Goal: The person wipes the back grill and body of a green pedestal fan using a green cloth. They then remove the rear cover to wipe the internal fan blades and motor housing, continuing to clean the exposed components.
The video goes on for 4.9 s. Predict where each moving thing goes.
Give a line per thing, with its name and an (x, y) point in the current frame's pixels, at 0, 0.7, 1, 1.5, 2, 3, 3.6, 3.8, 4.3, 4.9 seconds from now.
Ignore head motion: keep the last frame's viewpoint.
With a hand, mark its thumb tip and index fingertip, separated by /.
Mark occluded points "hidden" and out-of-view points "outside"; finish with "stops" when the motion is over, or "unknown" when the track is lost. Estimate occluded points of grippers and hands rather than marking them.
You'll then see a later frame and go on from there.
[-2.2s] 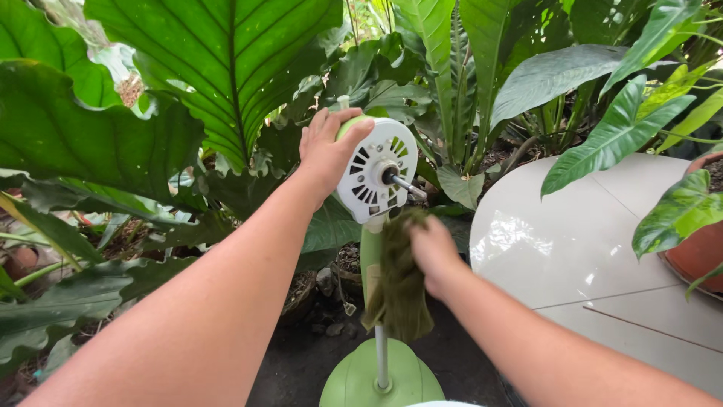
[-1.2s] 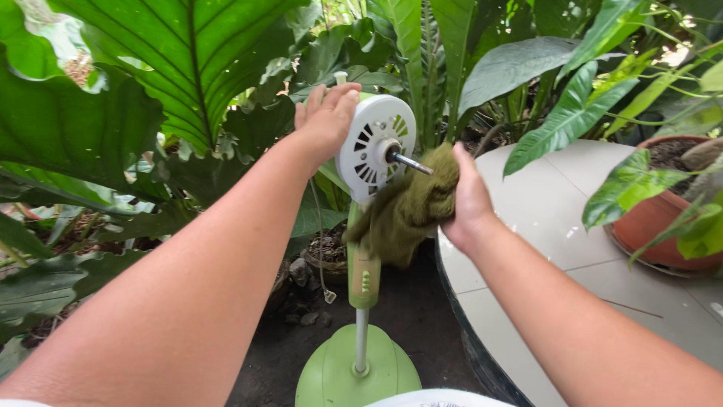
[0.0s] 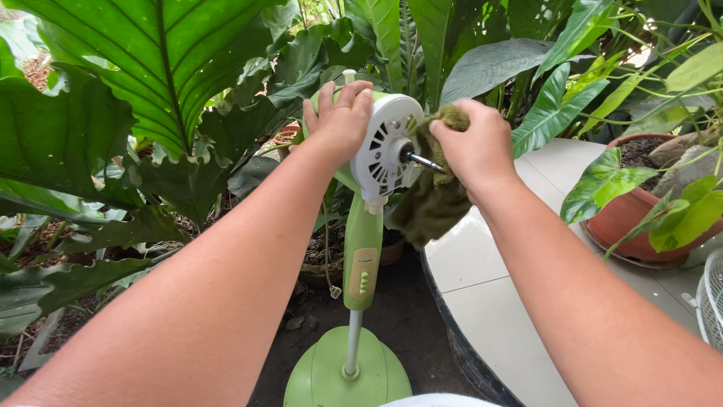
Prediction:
olive green cloth: (435, 187) (436, 208) (383, 228) (362, 217) (379, 244) (386, 233) (391, 232) (392, 225) (398, 224) (397, 221)
green pedestal fan: (366, 215) (363, 217) (356, 214) (352, 168) (360, 224) (361, 218) (360, 218) (361, 220) (363, 217) (362, 214)
left hand: (366, 94)/(365, 87) (371, 96)/(368, 88) (369, 96)/(367, 88) (385, 100)/(382, 93) (391, 95)/(388, 87) (378, 94)/(374, 86) (401, 104)/(366, 86) (399, 102)/(363, 84) (396, 99)/(364, 83) (401, 96)/(368, 81)
right hand: (422, 126)/(427, 122) (418, 154)/(411, 161) (408, 173)/(403, 166) (394, 146)/(393, 147) (393, 174)/(400, 177) (400, 176)/(406, 178) (410, 185)/(410, 181) (400, 189)/(401, 180) (410, 186)/(405, 176) (408, 181)/(416, 177)

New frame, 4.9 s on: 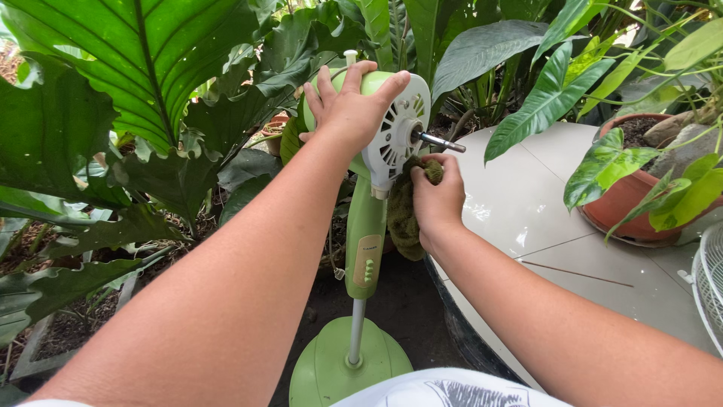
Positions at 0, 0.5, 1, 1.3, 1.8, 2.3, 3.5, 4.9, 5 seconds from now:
olive green cloth: (404, 210) (412, 210) (410, 187) (407, 212) (405, 221) (429, 211) (406, 221) (399, 227) (400, 231)
right hand: (415, 169)/(423, 165) (410, 162)/(411, 162) (406, 182)/(418, 162) (410, 172)/(425, 160) (410, 168)/(394, 176) (411, 168)/(412, 163) (411, 168)/(414, 171) (414, 185)/(406, 180) (415, 192)/(405, 188)

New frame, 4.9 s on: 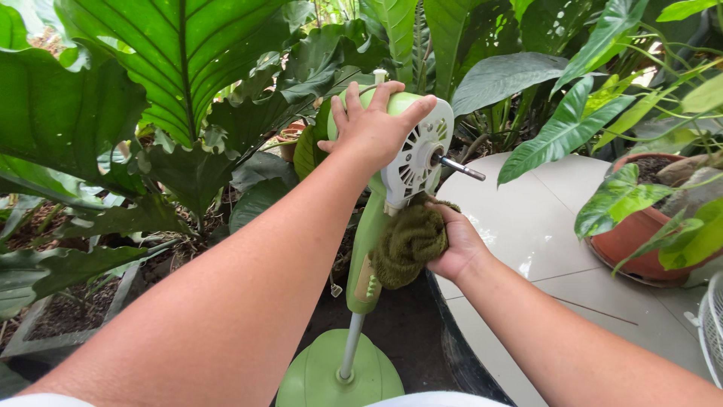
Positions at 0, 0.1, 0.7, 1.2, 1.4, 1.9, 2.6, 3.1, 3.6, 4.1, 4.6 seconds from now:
olive green cloth: (408, 243) (409, 247) (405, 248) (410, 247) (404, 245) (394, 238) (397, 217) (410, 221) (441, 234) (411, 144) (393, 166)
green pedestal fan: (374, 218) (374, 219) (374, 221) (372, 224) (373, 224) (373, 220) (399, 104) (371, 223) (379, 208) (369, 215) (366, 217)
left hand: (434, 105)/(398, 85) (435, 104)/(398, 86) (436, 107)/(397, 89) (437, 108)/(399, 89) (437, 111)/(401, 92) (428, 108)/(391, 88) (420, 97)/(391, 80) (430, 102)/(401, 87) (442, 98)/(408, 82) (409, 96)/(380, 78) (406, 98)/(375, 81)
right hand: (426, 202)/(420, 197) (427, 210)/(417, 205) (417, 195)/(411, 195) (413, 190)/(408, 196) (410, 196)/(413, 197) (401, 205)/(408, 194) (405, 174)/(406, 176) (412, 182)/(420, 184) (452, 189)/(460, 189) (444, 98)/(473, 97) (385, 181)/(398, 148)

